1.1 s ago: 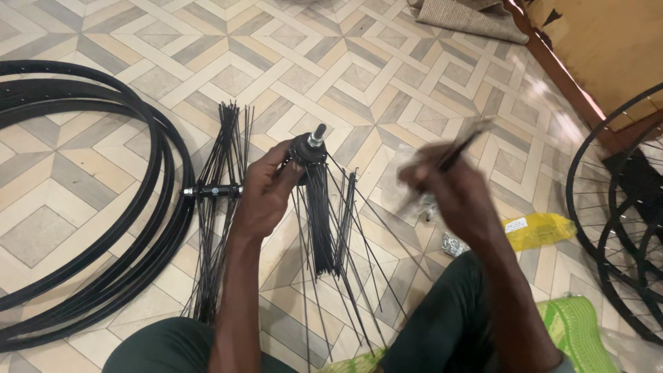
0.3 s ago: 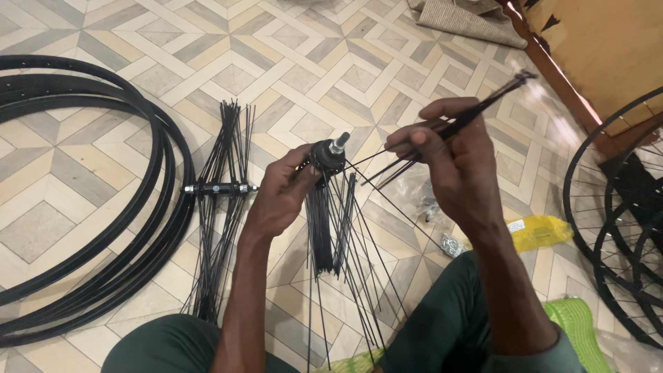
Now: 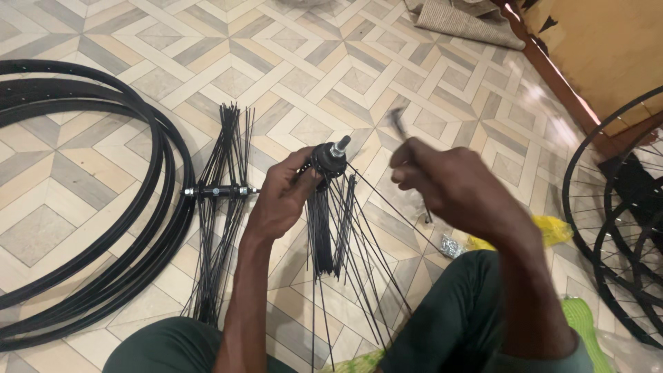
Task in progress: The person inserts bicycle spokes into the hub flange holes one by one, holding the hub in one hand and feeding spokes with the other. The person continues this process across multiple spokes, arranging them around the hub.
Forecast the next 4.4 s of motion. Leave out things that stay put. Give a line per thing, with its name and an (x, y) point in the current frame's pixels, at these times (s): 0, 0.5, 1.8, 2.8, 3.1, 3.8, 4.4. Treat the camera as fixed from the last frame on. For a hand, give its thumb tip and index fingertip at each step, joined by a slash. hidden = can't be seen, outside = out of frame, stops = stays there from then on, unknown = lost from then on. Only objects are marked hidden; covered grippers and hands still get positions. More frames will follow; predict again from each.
black bicycle hub with spokes: (328, 160) (330, 160) (332, 163) (343, 167) (331, 160) (334, 161) (340, 163)
small bunch of black spokes: (410, 155) (516, 102) (484, 117) (425, 132) (504, 99) (484, 112) (494, 102)
left hand: (319, 174)/(328, 150) (320, 172)/(330, 151) (323, 174)/(332, 152) (334, 178)/(339, 156) (325, 172)/(331, 153) stops
right hand: (407, 174)/(406, 176) (494, 96)/(504, 78) (476, 106)/(479, 102) (408, 147)/(402, 136) (474, 103)/(478, 90) (456, 117)/(467, 111) (458, 109)/(454, 99)

